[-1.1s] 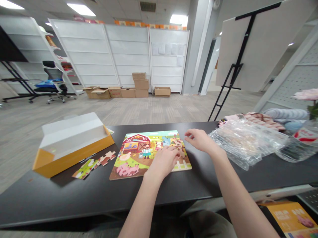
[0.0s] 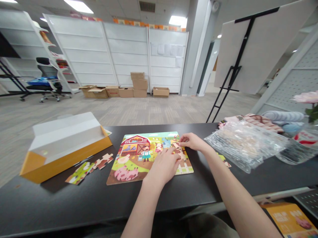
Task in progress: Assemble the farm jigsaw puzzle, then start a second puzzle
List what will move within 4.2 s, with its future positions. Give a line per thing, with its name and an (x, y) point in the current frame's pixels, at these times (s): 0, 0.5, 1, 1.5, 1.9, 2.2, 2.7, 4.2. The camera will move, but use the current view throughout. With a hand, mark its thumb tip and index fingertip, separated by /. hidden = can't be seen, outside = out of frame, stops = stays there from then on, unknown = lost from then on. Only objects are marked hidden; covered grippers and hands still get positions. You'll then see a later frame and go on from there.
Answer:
green edge puzzle piece: (77, 175) (77, 175) (77, 175) (77, 175) (77, 175) (77, 175) (82, 168) (171, 137)
left hand: (180, 160)/(182, 159) (180, 159)/(182, 159) (181, 159)/(182, 157) (182, 159)/(182, 157) (182, 159)/(181, 157) (180, 159)/(180, 156) (89, 163)/(88, 160) (164, 144)/(166, 138)
right hand: (177, 145)/(180, 144) (178, 149)/(178, 146) (180, 150)/(179, 146) (180, 150)/(178, 146) (180, 149)/(178, 146) (179, 148)/(177, 147) (181, 137)/(180, 138) (175, 136)/(176, 133)

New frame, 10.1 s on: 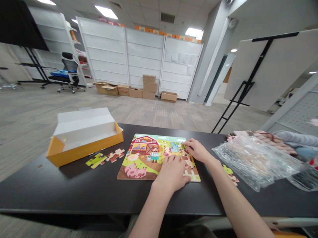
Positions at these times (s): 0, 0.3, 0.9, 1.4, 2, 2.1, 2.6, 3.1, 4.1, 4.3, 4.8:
green and cream puzzle piece: (228, 170) (228, 170) (228, 170) (228, 170) (228, 170) (228, 170) (229, 171) (180, 151) (175, 151) (176, 151) (178, 147)
left hand: (191, 178)/(186, 167) (191, 177)/(186, 166) (190, 177)/(186, 166) (193, 181)/(186, 166) (191, 182)/(186, 167) (191, 182)/(186, 167) (185, 174)/(181, 161) (177, 155)/(177, 149) (156, 157)/(159, 153) (161, 158)/(162, 154) (161, 159)/(165, 156)
right hand: (186, 146)/(181, 145) (186, 146)/(182, 145) (187, 148)/(182, 145) (186, 147)/(183, 146) (223, 161)/(221, 157) (231, 173)/(229, 165) (231, 179)/(228, 171) (187, 163)/(182, 153) (178, 151)/(179, 150) (178, 150)/(179, 150) (181, 146)/(182, 146)

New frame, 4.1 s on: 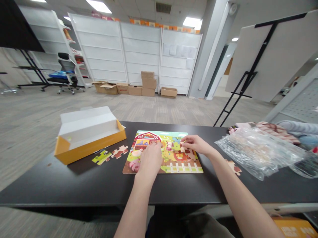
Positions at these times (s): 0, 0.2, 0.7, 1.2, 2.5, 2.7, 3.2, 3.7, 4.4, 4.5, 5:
green and cream puzzle piece: (177, 145) (178, 145) (181, 141) (169, 152) (169, 149) (170, 148) (170, 147) (170, 147) hidden hidden hidden
pink and brown puzzle piece: (120, 151) (120, 151) (120, 151) (120, 151) (120, 151) (121, 151) (124, 150) (134, 140) (174, 150) (177, 150) (180, 153)
left hand: (159, 151)/(162, 148) (164, 152)/(165, 149) (164, 153)/(167, 151) (157, 151)/(160, 148) (153, 148)/(154, 147) (128, 147)/(129, 143) (122, 151)/(121, 145) (137, 139)/(136, 134) (171, 150)/(172, 145) (170, 151)/(173, 148) (169, 153)/(173, 152)
right hand: (181, 145)/(181, 144) (181, 144)/(181, 144) (183, 140)/(184, 141) (172, 149)/(176, 150) (172, 154)/(173, 154) (174, 148)/(175, 150) (176, 146)/(176, 149) (175, 144)/(177, 148) (179, 146)/(179, 144) (181, 147)/(182, 146) (182, 149)/(183, 149)

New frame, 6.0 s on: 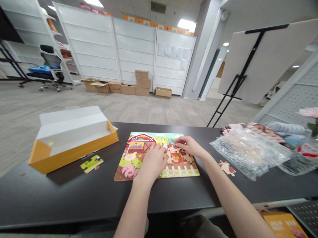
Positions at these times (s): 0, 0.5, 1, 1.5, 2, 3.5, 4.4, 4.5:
green puzzle piece with pink tab: (92, 164) (92, 164) (92, 164) (92, 164) (100, 161) (169, 142) stops
left hand: (166, 156)/(168, 153) (171, 158)/(171, 154) (170, 158)/(171, 154) (124, 152)/(126, 150) (101, 162)/(99, 155) (167, 156)/(168, 156) (168, 159)/(168, 157) (168, 159)/(169, 157)
right hand: (175, 145)/(175, 145) (179, 146)/(178, 146) (179, 148)/(178, 149) (177, 147)/(178, 149) (178, 145)/(178, 147) (176, 140)/(175, 137) (175, 143)/(173, 143) (175, 144)/(173, 143)

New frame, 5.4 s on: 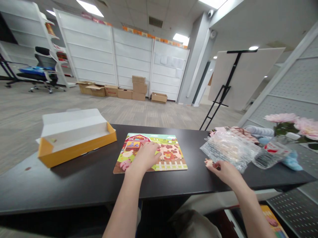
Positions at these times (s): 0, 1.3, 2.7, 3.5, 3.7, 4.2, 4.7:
cow-spotted puzzle piece: (212, 165) (162, 149) (165, 149) (167, 150) (168, 151) (173, 150) hidden
left hand: (160, 152)/(160, 150) (158, 145)/(160, 146) (166, 155)/(167, 152) (166, 157)/(168, 155) (166, 156)/(167, 157) (170, 155)/(169, 162) (176, 151)/(171, 156)
right hand: (208, 164)/(215, 170) (166, 148)/(164, 147) (168, 153)/(167, 150) (168, 147)/(168, 147) (168, 146)/(168, 146) (168, 145)/(169, 146) (234, 161)/(235, 164)

